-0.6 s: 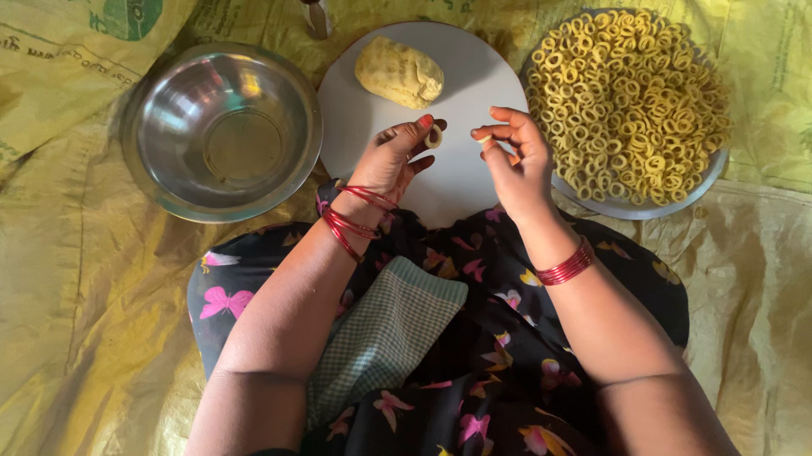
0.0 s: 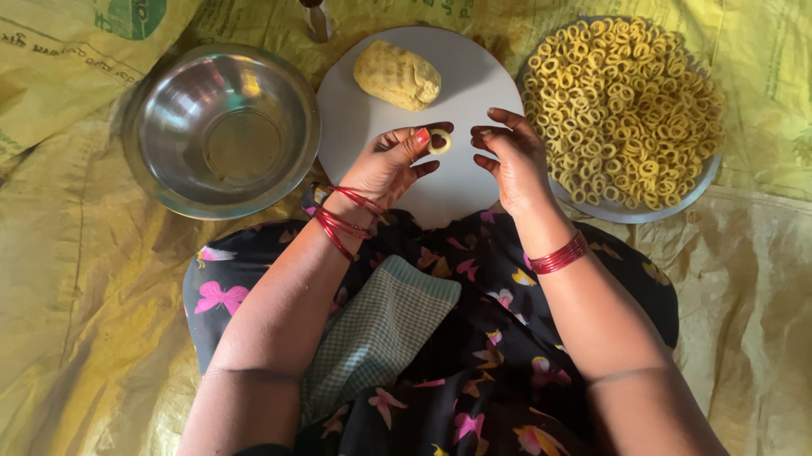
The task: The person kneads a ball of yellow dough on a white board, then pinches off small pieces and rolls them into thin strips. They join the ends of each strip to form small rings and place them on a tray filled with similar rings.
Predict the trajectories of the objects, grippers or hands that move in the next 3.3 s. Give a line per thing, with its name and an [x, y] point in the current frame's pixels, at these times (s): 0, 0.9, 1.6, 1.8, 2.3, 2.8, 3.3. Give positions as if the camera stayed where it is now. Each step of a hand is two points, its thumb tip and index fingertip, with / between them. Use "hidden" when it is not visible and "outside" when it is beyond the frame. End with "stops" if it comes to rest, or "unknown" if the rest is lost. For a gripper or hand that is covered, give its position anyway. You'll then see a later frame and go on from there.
small yellow dough ring: [439, 141] [423, 136] [425, 127] [426, 127] [439, 155] [435, 156] [574, 71]
small curled dough piece: [482, 136] hidden [463, 156] hidden hidden hidden hidden
left hand: [423, 134]/[445, 131] [400, 110]/[430, 116] [406, 108]/[431, 122] [416, 111]/[431, 123] [440, 170]/[432, 158] [428, 156]/[422, 147] [424, 166]/[420, 151]
right hand: [489, 135]/[492, 115] [489, 139]/[491, 120] [470, 150]/[466, 147] [466, 147]/[461, 151] [455, 143]/[445, 160] [444, 154]/[441, 162] [577, 77]/[574, 79]

